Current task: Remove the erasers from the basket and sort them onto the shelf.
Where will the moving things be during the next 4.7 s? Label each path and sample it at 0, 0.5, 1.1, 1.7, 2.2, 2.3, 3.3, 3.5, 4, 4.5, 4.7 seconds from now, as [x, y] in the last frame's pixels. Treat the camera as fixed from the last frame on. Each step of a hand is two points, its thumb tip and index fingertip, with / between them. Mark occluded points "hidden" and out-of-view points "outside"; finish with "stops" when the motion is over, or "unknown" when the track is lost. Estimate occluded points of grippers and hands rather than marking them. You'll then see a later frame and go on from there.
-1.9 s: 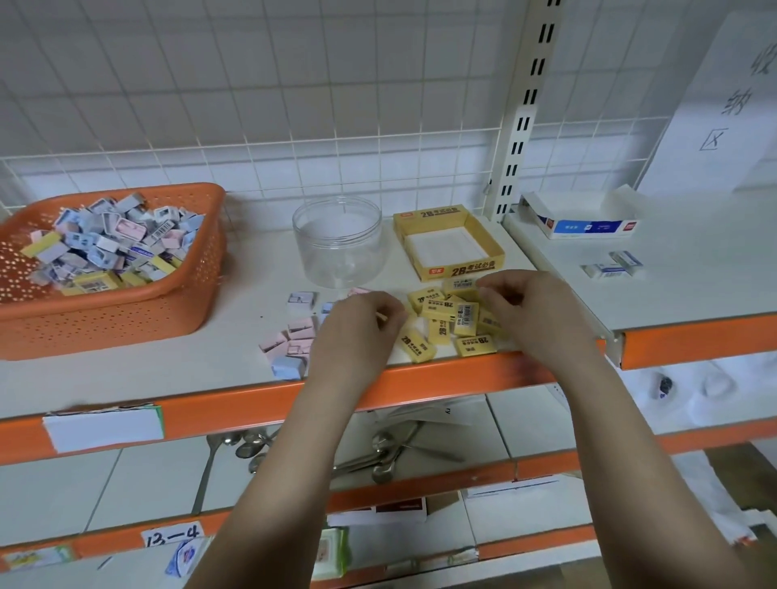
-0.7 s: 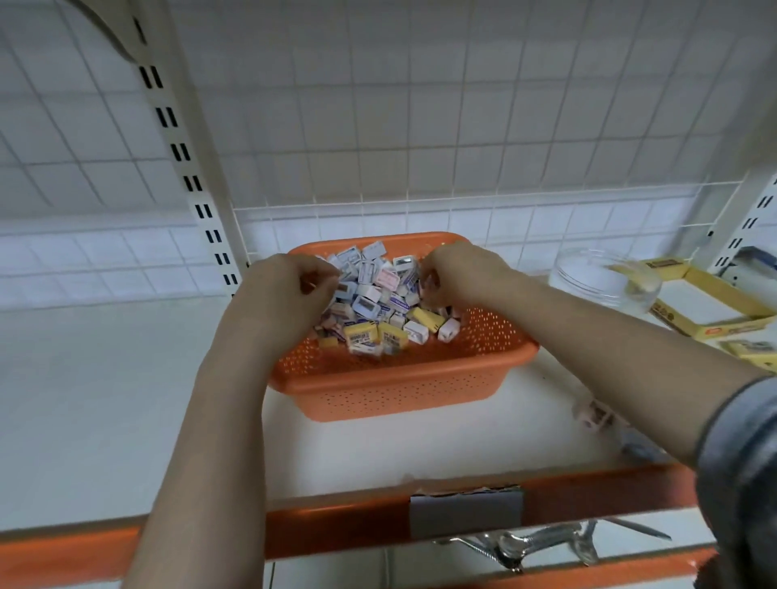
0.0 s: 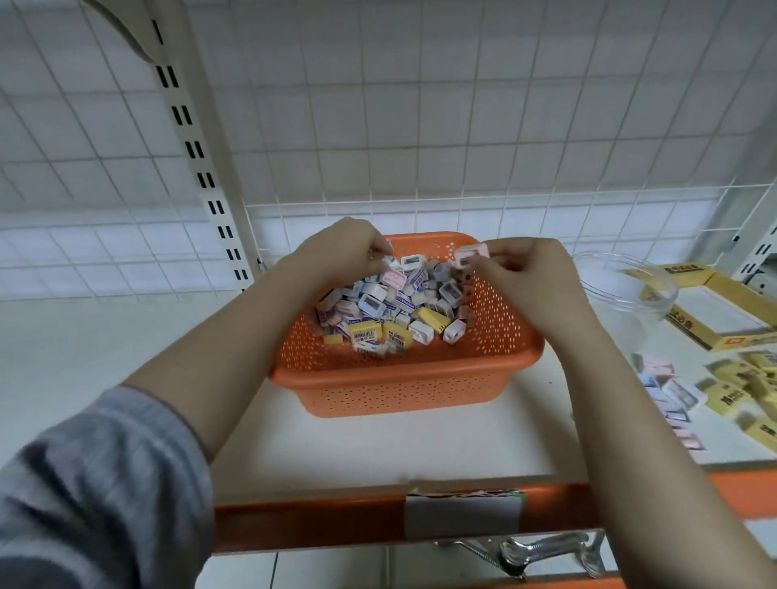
pink pencil sharpener: [470, 255] [505, 271] [681, 302] [637, 348] [687, 372] [687, 372] hidden hidden hidden hidden hidden
pink pencil sharpener: [393, 279] [400, 271] [537, 281] [641, 390] hidden hidden hidden hidden hidden hidden hidden
blue pencil sharpener: hidden hidden hidden hidden hidden hidden hidden hidden [487, 283] [498, 297] [501, 292]
pale blue pencil sharpener: hidden hidden hidden hidden hidden hidden hidden hidden [383, 249] [387, 238] [394, 231]
left hand: [389, 262]/[391, 247] [408, 275]/[406, 261] [551, 279]/[529, 274] [661, 390]/[625, 373] [614, 379]/[584, 361] [631, 362]/[602, 334] [341, 293]/[345, 275] [340, 283]/[348, 268] [386, 242]/[381, 238] [385, 241]/[384, 230] [393, 227]/[393, 215]
right hand: [472, 255]/[463, 251] [511, 276]/[501, 263] [682, 298]/[675, 289] [622, 346]/[617, 332] [702, 342]/[682, 331] [695, 338]/[675, 328] [459, 287]/[447, 286] [452, 286]/[439, 275] [489, 282]/[486, 270] [505, 298]/[500, 281] [511, 293]/[502, 279]

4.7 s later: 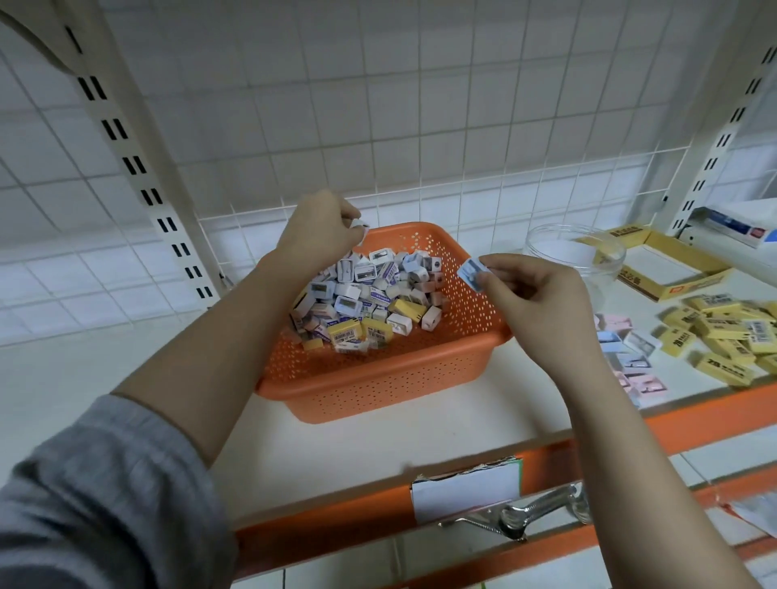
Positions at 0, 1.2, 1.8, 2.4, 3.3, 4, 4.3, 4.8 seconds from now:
blue pencil sharpener: [474, 273] [636, 337] stops
pale blue pencil sharpener: [359, 227] [566, 353] stops
light blue pencil sharpener: hidden hidden hidden hidden [391, 220] [479, 249] [522, 253] [647, 287]
bluish-white pencil sharpener: hidden hidden hidden hidden hidden [348, 258] [392, 248] [547, 303]
left hand: [358, 224]/[356, 212] [572, 352]/[558, 328] [562, 311]/[551, 295] [322, 279]/[330, 269] [324, 251]/[327, 242] [354, 257]/[351, 245] [404, 252]/[395, 236] [584, 309]/[555, 281]
right hand: [483, 273]/[472, 261] [636, 325]/[622, 330] [639, 299]/[621, 302] [398, 258]/[389, 237] [387, 225]/[398, 212] [475, 254]/[485, 243] [523, 257]/[532, 242] [649, 283]/[641, 278]

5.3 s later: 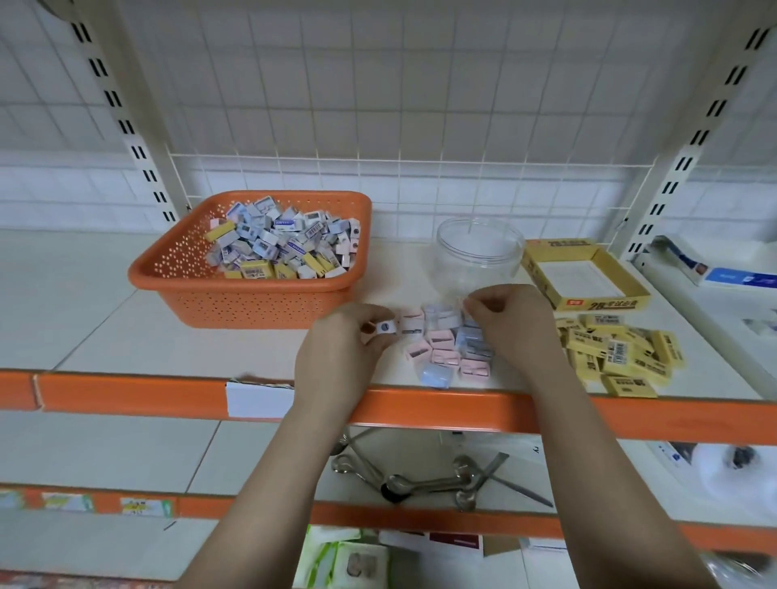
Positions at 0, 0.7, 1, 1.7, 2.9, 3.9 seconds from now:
bluish-white pencil sharpener: [386, 327] [369, 345] stops
white eraser with blue stripe: hidden hidden hidden hidden [346, 216] [559, 287]
white pencil sharpener: hidden hidden hidden hidden [277, 198] [405, 360]
left hand: [395, 330]/[392, 310] [289, 231]/[301, 224] [227, 221]/[243, 218] [211, 217]/[229, 213] [277, 205]/[292, 189] [423, 375]/[426, 342]
right hand: [470, 300]/[467, 310] [411, 236]/[403, 230] [324, 215]/[327, 204] [310, 224]/[304, 209] [336, 228]/[350, 207] [546, 298]/[556, 276]

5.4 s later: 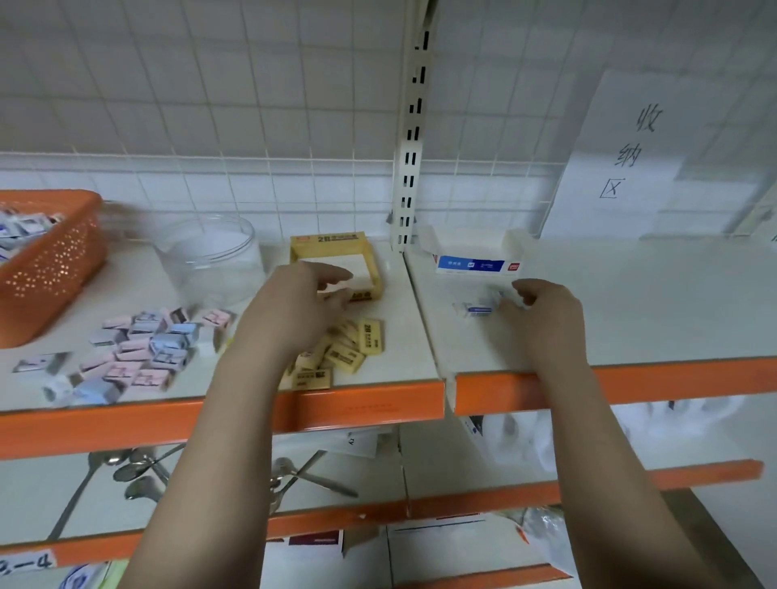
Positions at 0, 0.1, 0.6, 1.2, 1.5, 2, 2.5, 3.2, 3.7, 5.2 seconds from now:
white eraser with blue stripe: hidden hidden hidden hidden hidden [26, 230] outside outside [160, 248] [493, 313]
light blue pencil sharpener: hidden hidden hidden outside outside outside outside outside [29, 292] [126, 351]
left hand: [348, 283]/[352, 266] [314, 268]/[319, 252] outside outside outside outside outside outside [21, 301]/[54, 285] [316, 277]/[330, 264]
right hand: [505, 299]/[513, 282] [475, 291]/[482, 270] [164, 268]/[191, 237] [6, 257]/[20, 246] [37, 257]/[53, 248] [21, 228]/[37, 230] outside outside [162, 258]/[165, 243] [483, 314]/[485, 302]

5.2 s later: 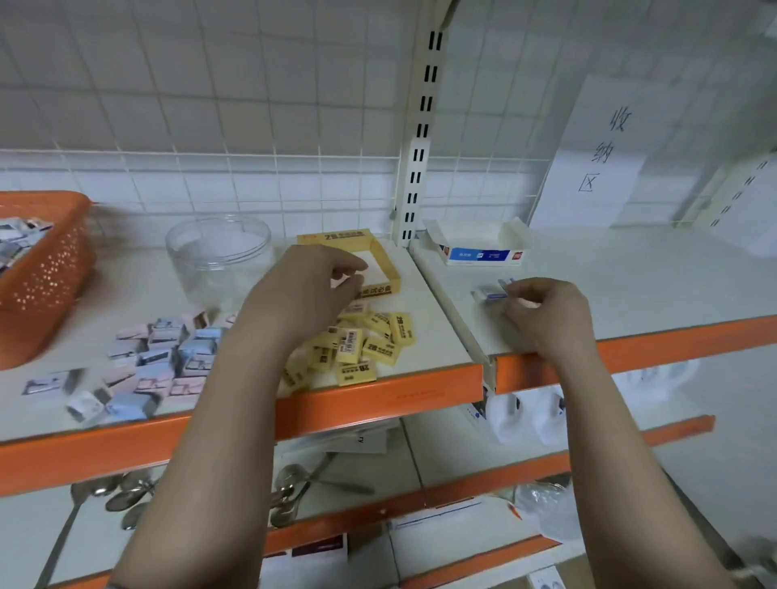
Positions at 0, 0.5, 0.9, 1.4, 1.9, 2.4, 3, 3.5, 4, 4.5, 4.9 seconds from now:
white eraser with blue stripe: [515, 298] [514, 313] [514, 313] [514, 313] [514, 313] [514, 313] [514, 313] [514, 313] [514, 313] hidden hidden
yellow eraser: [9, 286] [9, 286] [9, 286] [9, 287] outside outside [223, 277] [344, 317] [339, 322] hidden hidden
white eraser with blue stripe: hidden hidden hidden hidden hidden outside [10, 279] [152, 323] [320, 273] [495, 312] [490, 309]
left hand: [361, 270]/[370, 257] outside/[18, 212] outside outside outside outside [40, 263]/[53, 254] [150, 306]/[164, 290] [324, 262]/[335, 254] [504, 303]/[500, 305] [452, 228]/[459, 240]
right hand: [509, 298]/[507, 287] [217, 258]/[214, 247] outside outside/[22, 273] outside outside [268, 262]/[254, 267] [357, 299]/[361, 295] [460, 321]/[465, 301] [549, 358]/[561, 340] [532, 317]/[547, 294]

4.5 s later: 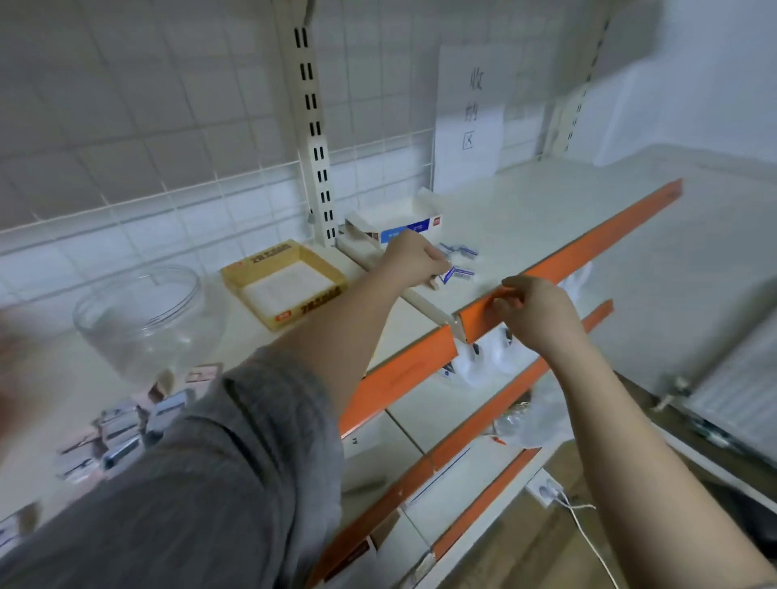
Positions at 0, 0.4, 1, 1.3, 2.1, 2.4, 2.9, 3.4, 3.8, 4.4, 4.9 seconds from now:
bluish-white pencil sharpener: hidden hidden hidden hidden outside outside outside outside [123, 384] hidden hidden
yellow eraser: outside outside outside outside outside outside outside outside outside [45, 393] [288, 324]
left hand: [445, 265]/[443, 269] [383, 213]/[392, 223] outside outside outside outside outside outside outside [40, 394]/[38, 381] [293, 321]/[287, 305]
right hand: [500, 298]/[501, 280] [477, 269]/[479, 245] [108, 300]/[116, 258] outside outside outside outside outside [101, 402]/[112, 364] [196, 368]/[203, 346] [369, 308]/[368, 295]

